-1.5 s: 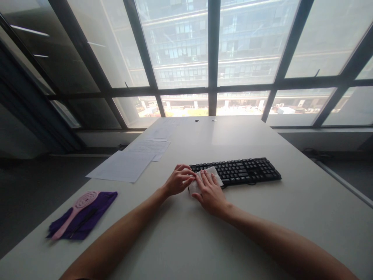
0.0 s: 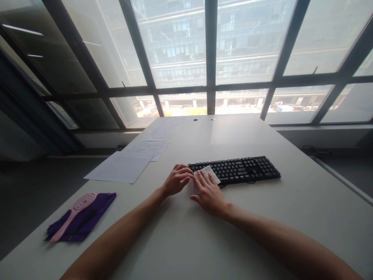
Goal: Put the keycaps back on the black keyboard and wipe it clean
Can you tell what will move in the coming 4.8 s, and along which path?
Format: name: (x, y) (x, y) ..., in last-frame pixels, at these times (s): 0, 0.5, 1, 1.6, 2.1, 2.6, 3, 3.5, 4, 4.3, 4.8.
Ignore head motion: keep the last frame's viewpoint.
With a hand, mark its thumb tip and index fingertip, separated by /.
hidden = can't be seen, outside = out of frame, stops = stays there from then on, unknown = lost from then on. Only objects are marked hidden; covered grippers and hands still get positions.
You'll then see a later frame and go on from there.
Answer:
white cleaning wipe: (204, 180) (207, 178) (208, 177) (207, 177) (208, 177) (208, 178) (209, 177) stops
left hand: (191, 179)/(195, 180) (190, 178)/(194, 179) (190, 178)/(195, 178) (189, 179)/(197, 176) (189, 179)/(196, 176) (191, 181)/(197, 178) (194, 186)/(201, 179) (194, 192)/(202, 182) (170, 159)/(188, 159) (169, 158)/(184, 154) (171, 158)/(184, 155)
right hand: (191, 196)/(194, 175) (194, 191)/(200, 171) (195, 188)/(202, 170) (192, 194)/(195, 174) (192, 194)/(196, 173) (193, 191)/(197, 172) (193, 190)/(201, 171) (193, 195)/(201, 175) (198, 188)/(205, 171) (196, 192)/(198, 174) (198, 191)/(204, 173)

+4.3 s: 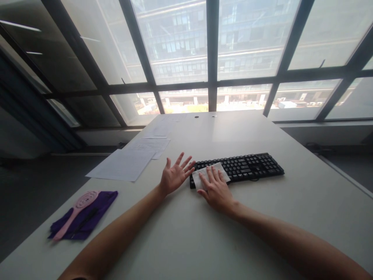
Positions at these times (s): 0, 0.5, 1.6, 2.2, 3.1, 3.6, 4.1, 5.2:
left hand: (170, 156)/(185, 152) (172, 156)/(185, 153) (201, 183)/(204, 183) (203, 188)/(210, 181) (202, 185)/(208, 176) (203, 187)/(208, 176) (202, 184)/(206, 178) (201, 182)/(207, 175)

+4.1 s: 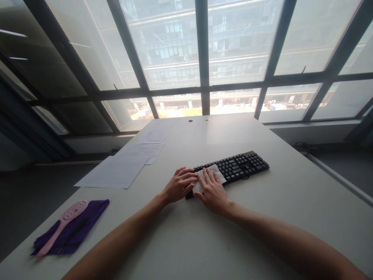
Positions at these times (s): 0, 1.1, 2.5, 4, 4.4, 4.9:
left hand: (195, 187)/(199, 181) (195, 185)/(200, 178) (196, 188)/(201, 179) (197, 201)/(200, 173) (199, 195)/(202, 177) (197, 195)/(203, 184)
right hand: (194, 193)/(198, 173) (194, 192)/(199, 172) (195, 191)/(201, 173) (193, 187)/(197, 171) (193, 191)/(199, 174) (191, 205)/(200, 180)

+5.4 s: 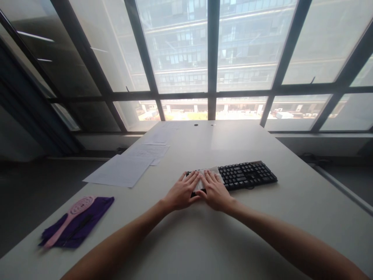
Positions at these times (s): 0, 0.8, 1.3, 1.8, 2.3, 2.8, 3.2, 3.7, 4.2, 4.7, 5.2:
white cleaning wipe: (207, 177) (207, 175) (207, 174) (209, 174) (209, 176) (213, 184) (212, 184) (212, 184) (213, 185) (216, 184) (220, 182)
left hand: (203, 197)/(203, 176) (206, 196)/(205, 175) (205, 195)/(203, 173) (206, 195)/(205, 173) (206, 194)/(206, 175) (205, 196)/(208, 182) (203, 191)/(208, 181) (206, 191)/(211, 183) (202, 186)/(204, 181) (201, 187)/(206, 179) (205, 192)/(209, 180)
right hand: (196, 190)/(201, 174) (195, 183)/(199, 171) (194, 180)/(200, 169) (195, 179)/(201, 169) (198, 183)/(202, 172) (199, 202)/(205, 181) (200, 202)/(205, 180) (200, 203)/(205, 180) (204, 196)/(211, 179) (201, 196)/(205, 178) (206, 193)/(211, 175)

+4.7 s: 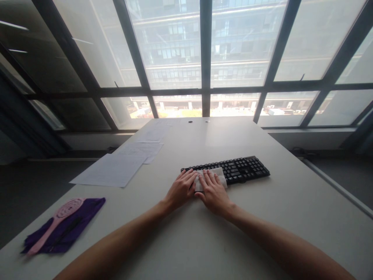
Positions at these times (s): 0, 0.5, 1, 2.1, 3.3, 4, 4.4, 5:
white cleaning wipe: (210, 180) (214, 177) (214, 178) (207, 170) (207, 172) (214, 171) (208, 174) (212, 168)
right hand: (195, 192)/(199, 175) (201, 189)/(205, 171) (200, 193)/(202, 175) (192, 179)/(198, 166) (192, 184)/(197, 168) (200, 180)/(208, 166) (193, 189)/(198, 171) (200, 173)/(208, 162)

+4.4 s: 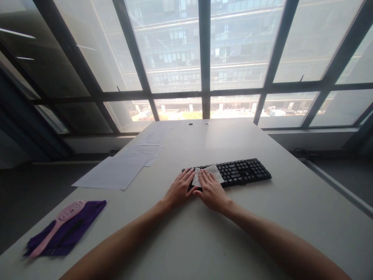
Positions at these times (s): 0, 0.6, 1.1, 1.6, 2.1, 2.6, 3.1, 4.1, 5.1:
white cleaning wipe: (207, 176) (212, 171) (208, 177) (206, 181) (211, 176) (204, 183) (209, 181) (209, 181) (212, 177)
black keyboard: (227, 174) (227, 174) (227, 174) (227, 174) (227, 174) (227, 174) (227, 174) (227, 174) (215, 178)
left hand: (197, 187)/(197, 172) (197, 187)/(197, 172) (198, 187)/(196, 171) (198, 188)/(198, 173) (198, 188)/(197, 172) (193, 183)/(198, 171) (198, 191)/(204, 184) (205, 192)/(208, 179) (208, 188)/(209, 176)
right hand: (193, 191)/(198, 173) (200, 175)/(208, 164) (196, 189)/(203, 172) (193, 199)/(196, 178) (198, 190)/(209, 172) (192, 201)/(194, 179) (198, 190)/(204, 173) (203, 196)/(206, 176) (205, 193)/(209, 174)

